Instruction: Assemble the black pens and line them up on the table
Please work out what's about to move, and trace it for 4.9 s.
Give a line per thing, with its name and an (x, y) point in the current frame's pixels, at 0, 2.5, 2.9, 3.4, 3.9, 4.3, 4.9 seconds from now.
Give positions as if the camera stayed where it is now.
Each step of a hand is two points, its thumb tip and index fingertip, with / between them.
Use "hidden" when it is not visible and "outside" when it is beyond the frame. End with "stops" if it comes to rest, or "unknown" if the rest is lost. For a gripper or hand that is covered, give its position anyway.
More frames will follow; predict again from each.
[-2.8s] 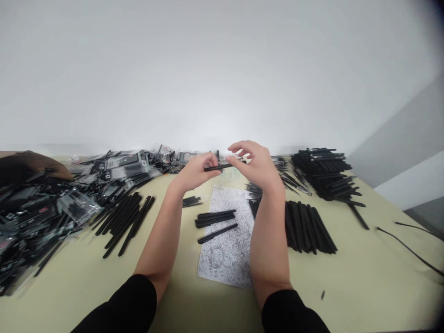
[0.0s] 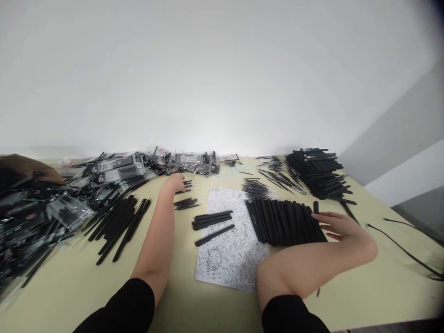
black pen: (213, 215) (225, 214) (214, 206) (220, 190) (236, 176) stops
black pen: (212, 221) (212, 221) (214, 210) (222, 194) (233, 173) (236, 168) (226, 160)
left hand: (186, 192)/(186, 180) (223, 229)/(225, 216) (227, 207)/(221, 202) (232, 186)/(226, 187) (232, 187)/(230, 182) (235, 178)/(234, 177) (235, 179)/(226, 176)

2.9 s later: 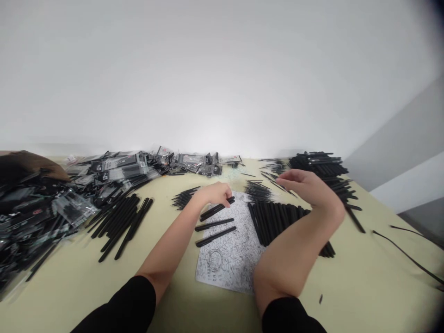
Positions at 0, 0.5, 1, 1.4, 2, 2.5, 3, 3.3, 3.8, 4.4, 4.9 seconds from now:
black pen: (216, 207) (222, 191) (239, 177) (245, 179) (242, 178) (243, 169) (241, 167) (241, 165) (241, 168) (238, 169) (234, 172)
black pen: (216, 211) (225, 196) (236, 174) (240, 170) (230, 161) (218, 153) (212, 149) stops
left hand: (230, 209)/(224, 203) (235, 188)/(229, 188) (235, 189)/(233, 183) (238, 179)/(238, 179) (239, 181)/(229, 178) (227, 175)/(216, 169) (223, 168)/(211, 165) (224, 163)/(211, 165) stops
right hand: (275, 180)/(278, 183) (236, 181)/(234, 180) (250, 168)/(248, 167) (259, 163)/(259, 162) (262, 158)/(264, 152) (265, 162)/(267, 160) (261, 162)/(262, 158) (259, 164)/(264, 157) (261, 162)/(263, 161) (256, 170)/(258, 163) (250, 174)/(252, 178)

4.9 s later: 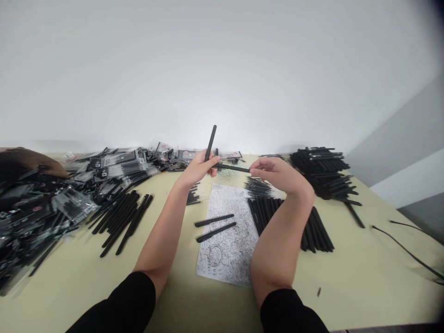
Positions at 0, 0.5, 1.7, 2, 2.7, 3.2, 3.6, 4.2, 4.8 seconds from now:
black pen: (234, 168) (229, 169) (222, 166) (225, 167) (224, 166) (224, 165) (216, 161) (210, 158) (214, 162)
black pen: (210, 143) (212, 144) (207, 141) (210, 143) (210, 143) (209, 145) (199, 143) (194, 142) (200, 144)
thin pen refill: hidden hidden hidden hidden hidden hidden (228, 163) (236, 160) (277, 180)
left hand: (222, 157)/(209, 160) (223, 158)/(211, 161) (219, 154)/(207, 159) (222, 155)/(210, 160) (224, 154)/(211, 160) (222, 154)/(212, 161) (211, 151)/(205, 156) (206, 149)/(199, 155) (211, 152)/(204, 158)
right hand: (250, 170)/(252, 174) (236, 168)/(238, 176) (227, 170)/(229, 174) (230, 174)/(233, 169) (227, 171)/(231, 172) (231, 171)/(232, 169) (233, 167)/(236, 168) (245, 162)/(248, 168) (276, 183)/(280, 188)

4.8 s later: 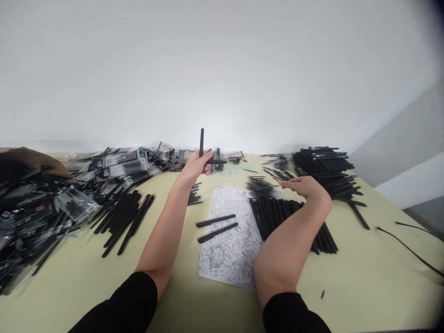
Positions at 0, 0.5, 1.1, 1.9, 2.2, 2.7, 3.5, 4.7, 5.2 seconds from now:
thin pen refill: hidden hidden hidden (190, 187) (193, 184) (231, 159) (232, 162) stops
right hand: (279, 183)/(283, 189) (282, 184)/(287, 184) (224, 182)/(220, 176) (193, 188)/(190, 186) (195, 184)/(194, 184) (231, 163)/(230, 164) (236, 166)/(234, 168) (237, 163)/(232, 164) (232, 163)/(227, 166)

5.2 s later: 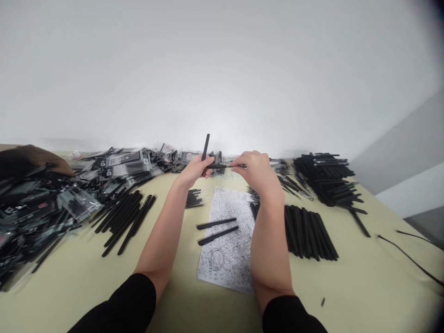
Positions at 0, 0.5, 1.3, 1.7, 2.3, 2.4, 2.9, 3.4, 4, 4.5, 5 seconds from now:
black pen: (216, 166) (216, 163) (208, 147) (210, 151) (213, 152) (212, 152) (222, 156) (223, 157) (223, 161) (221, 158) (213, 160)
black pen: (205, 148) (205, 148) (190, 140) (188, 133) (189, 131) (188, 131) (198, 133) (199, 135) (205, 138) (197, 136) (184, 128)
thin pen refill: (232, 166) (233, 160) (226, 133) (234, 148) (234, 151) (234, 151) hidden hidden hidden hidden hidden
left hand: (218, 158)/(210, 164) (217, 155)/(212, 161) (204, 141)/(198, 154) (206, 141)/(195, 151) (207, 141)/(196, 149) (207, 140)/(195, 149) (211, 145)/(201, 152) (210, 148)/(202, 153) (214, 151)/(205, 155) (210, 149)/(200, 155) (199, 144)/(189, 153)
right hand: (234, 166)/(229, 169) (236, 154)/(236, 139) (265, 154)/(272, 124) (260, 154)/(254, 130) (254, 158)/(244, 136) (254, 159)/(242, 138) (236, 162)/(223, 148) (234, 160)/(221, 152) (232, 165)/(219, 159) (236, 162)/(218, 153) (237, 166)/(214, 156)

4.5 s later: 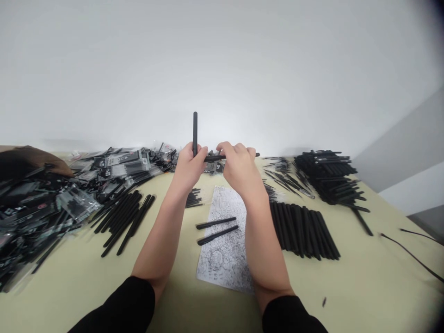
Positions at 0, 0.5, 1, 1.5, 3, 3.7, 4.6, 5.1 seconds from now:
black pen: (220, 157) (211, 159) (212, 158) (213, 162) stops
black pen: (195, 135) (181, 127) (179, 125) (176, 123) (175, 120) (172, 120) (172, 119) (177, 122)
left hand: (208, 148)/(198, 155) (197, 143)/(186, 152) (194, 143)/(188, 150) (191, 140)/(185, 147) (187, 140)/(183, 146) (185, 140)/(181, 145) (184, 140)/(181, 144) (192, 143)/(185, 148)
right hand: (235, 161)/(217, 152) (235, 165)/(212, 155) (230, 163)/(216, 150) (236, 170)/(226, 144) (231, 159)/(236, 140) (228, 171)/(225, 167) (225, 159)/(230, 181) (220, 171)/(222, 170)

